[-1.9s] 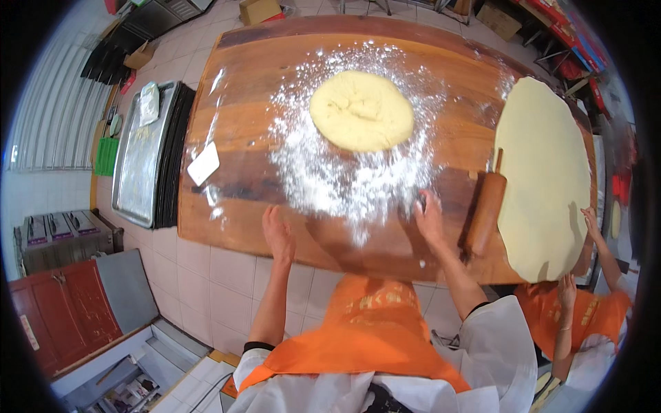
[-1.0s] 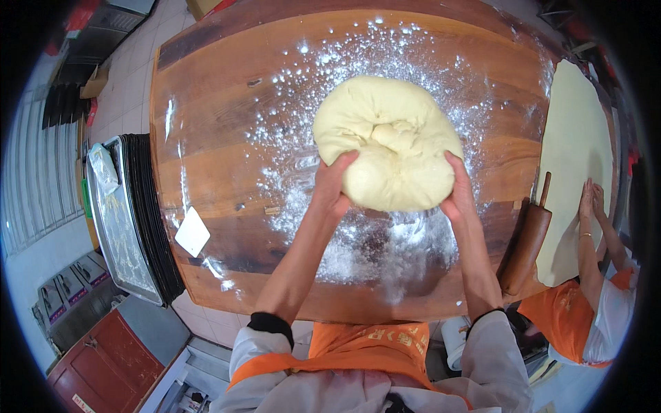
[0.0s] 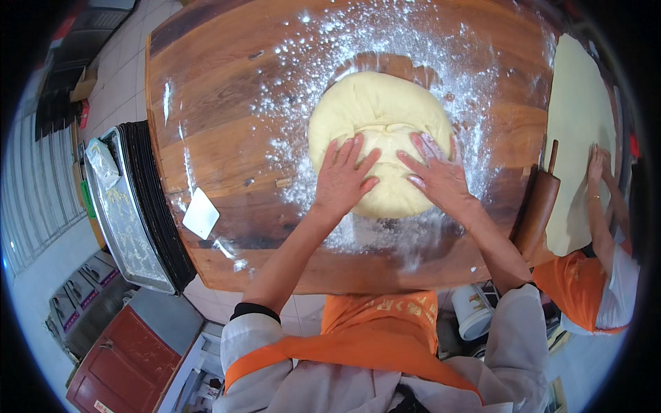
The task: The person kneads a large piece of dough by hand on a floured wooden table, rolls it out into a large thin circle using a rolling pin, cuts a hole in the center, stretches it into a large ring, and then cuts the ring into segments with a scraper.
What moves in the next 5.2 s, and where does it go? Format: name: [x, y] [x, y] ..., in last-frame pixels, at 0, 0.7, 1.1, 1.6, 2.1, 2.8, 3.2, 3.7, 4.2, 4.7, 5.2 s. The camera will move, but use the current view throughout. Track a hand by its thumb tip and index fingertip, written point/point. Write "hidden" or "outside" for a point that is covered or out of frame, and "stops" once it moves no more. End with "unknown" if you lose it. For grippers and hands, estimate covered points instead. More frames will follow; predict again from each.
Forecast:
wooden rolling pin: [537, 215] [537, 215] [537, 215] [537, 215] [537, 215] [531, 216] [429, 180] [393, 185] [386, 36] [394, 217] [369, 162]
left hand: [374, 174]/[375, 148] [392, 149]/[378, 109] [376, 140]/[362, 105] [374, 176]/[364, 145] [397, 217]/[397, 184] [401, 225]/[406, 190] [347, 141]/[340, 113] [314, 165]/[296, 139] [298, 16]/[289, 23] [322, 216]/[312, 224] [292, 178]/[287, 191]
right hand: [410, 175]/[402, 152] [392, 142]/[388, 104] [403, 140]/[399, 108] [409, 169]/[405, 139] [414, 207]/[416, 179] [500, 260]/[502, 263] [485, 219]/[491, 206] [465, 197]/[469, 172] [469, 31]/[471, 32] [465, 200]/[467, 203] [451, 112]/[454, 125]

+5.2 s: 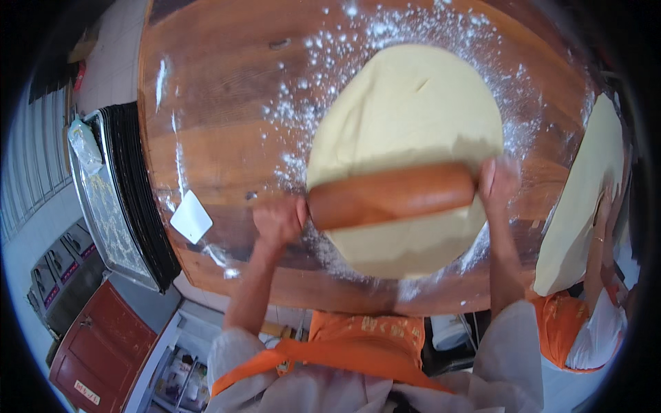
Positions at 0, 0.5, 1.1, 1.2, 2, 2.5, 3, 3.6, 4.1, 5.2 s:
wooden rolling pin: [391, 195] [369, 40] [457, 287] [437, 302] [492, 75] [324, 260] [451, 221] [474, 177] [391, 320] [378, 163]
left hand: [302, 198]/[294, 211] [266, 61]/[261, 80] [393, 277]/[382, 281] [379, 288]/[369, 291] outside [250, 211]/[240, 217] [397, 151]/[376, 156] [414, 112]/[397, 122] [330, 298]/[320, 305] [309, 206]/[311, 220]
right hand: [487, 159]/[486, 172] [461, 12]/[462, 19] [510, 265]/[508, 268] [491, 290]/[489, 294] [544, 135]/[540, 137] [382, 276]/[381, 276] [482, 256]/[476, 260] [520, 204]/[518, 202] [439, 301]/[441, 305] [442, 83]/[447, 89]

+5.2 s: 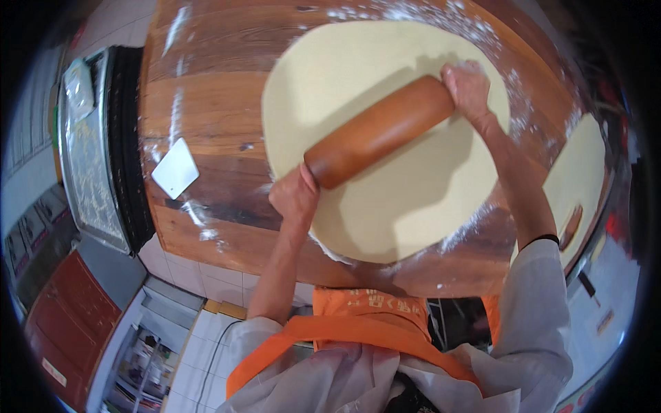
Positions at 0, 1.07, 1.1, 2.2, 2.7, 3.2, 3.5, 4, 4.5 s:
wooden rolling pin: [379, 130] [377, 27] [375, 17] [433, 242] [440, 44] [475, 117] [497, 196] [374, 242] [451, 95]
left hand: [305, 165]/[303, 180] [282, 33]/[275, 55] [283, 15]/[274, 38] [370, 229]/[357, 237] [357, 10]/[340, 28] [408, 131]/[393, 149] [452, 204]/[441, 212] [316, 190]/[299, 201] [400, 21]/[379, 25]
right hand: [445, 72]/[448, 79] [458, 11]/[459, 16] [457, 1]/[457, 5] [486, 238]/[486, 239] [509, 60]/[507, 62] [525, 87]/[524, 92] [537, 173]/[537, 179] [425, 280]/[430, 265] [491, 160]/[496, 157]

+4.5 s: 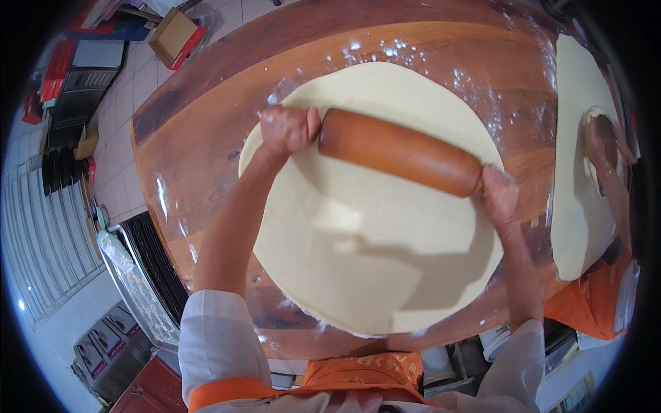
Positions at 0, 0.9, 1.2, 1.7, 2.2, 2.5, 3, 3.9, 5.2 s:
wooden rolling pin: [401, 151] [278, 265] [272, 311] [437, 199] [437, 162] [366, 292] [325, 348] [367, 152] [465, 296]
left hand: [312, 111]/[298, 128] [214, 227]/[211, 233] [216, 280]/[207, 286] [366, 140]/[351, 151] [358, 104]/[342, 117] [300, 250]/[290, 259] [273, 322]/[263, 330] [273, 164]/[269, 177] [410, 322]/[409, 332]
right hand: [482, 182]/[484, 178] [348, 288]/[351, 285] [340, 331]/[342, 327] [487, 236]/[494, 225] [497, 196]/[501, 186] [424, 312]/[426, 308] [379, 360]/[379, 356] [449, 131]/[444, 118] [511, 247]/[507, 246]

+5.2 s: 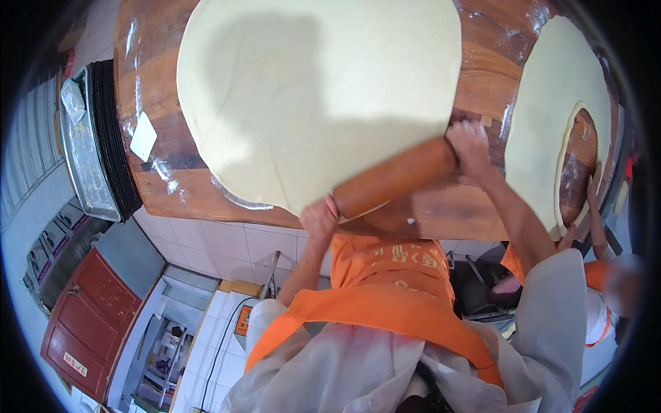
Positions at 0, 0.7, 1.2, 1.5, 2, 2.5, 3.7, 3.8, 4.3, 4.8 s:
wooden rolling pin: [395, 178] [326, 30] [445, 177] [462, 189] [401, 50] [505, 141] [355, 202] [322, 196] [195, 157] [345, 185]
left hand: [328, 195]/[325, 211] [253, 69]/[258, 93] [384, 200]/[381, 212] [408, 211]/[401, 227] [336, 112]/[333, 126] [459, 176]/[454, 182] [330, 244]/[337, 254] [305, 240]/[314, 251] [186, 201]/[198, 211] [295, 216]/[299, 230]
right hand: [456, 140]/[452, 137] outside [493, 137]/[492, 134] [515, 153]/[511, 151] outside [535, 98]/[527, 93] [368, 138]/[365, 137] [325, 128]/[324, 127] [191, 98]/[190, 98] [396, 123]/[388, 119]

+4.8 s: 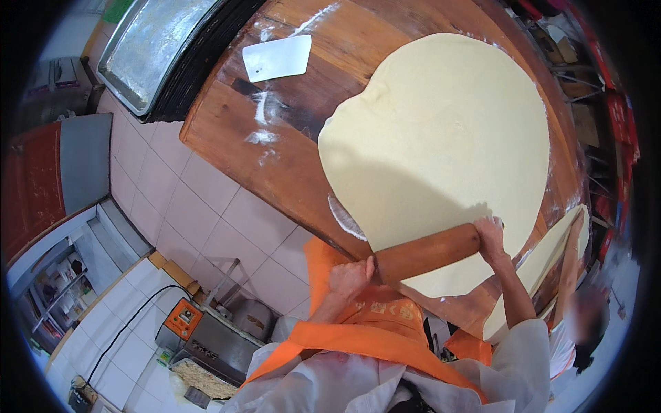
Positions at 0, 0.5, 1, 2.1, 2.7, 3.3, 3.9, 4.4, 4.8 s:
wooden rolling pin: [428, 253] [380, 96] [391, 84] [431, 22] [472, 108] [490, 24] [490, 118] [531, 74] [471, 154]
left hand: [371, 258]/[360, 271] [306, 104]/[300, 125] [304, 69]/[290, 89] outside [421, 62]/[408, 70] outside [462, 56]/[452, 56] [513, 25]/[494, 20] [455, 84]/[443, 77]
right hand: [477, 228]/[475, 223] [443, 73]/[441, 74] [468, 91]/[468, 91] [493, 51]/[491, 46] [517, 143]/[515, 136] [530, 71]/[531, 59] [514, 176]/[517, 172] [550, 132]/[550, 122] [479, 223]/[484, 220]

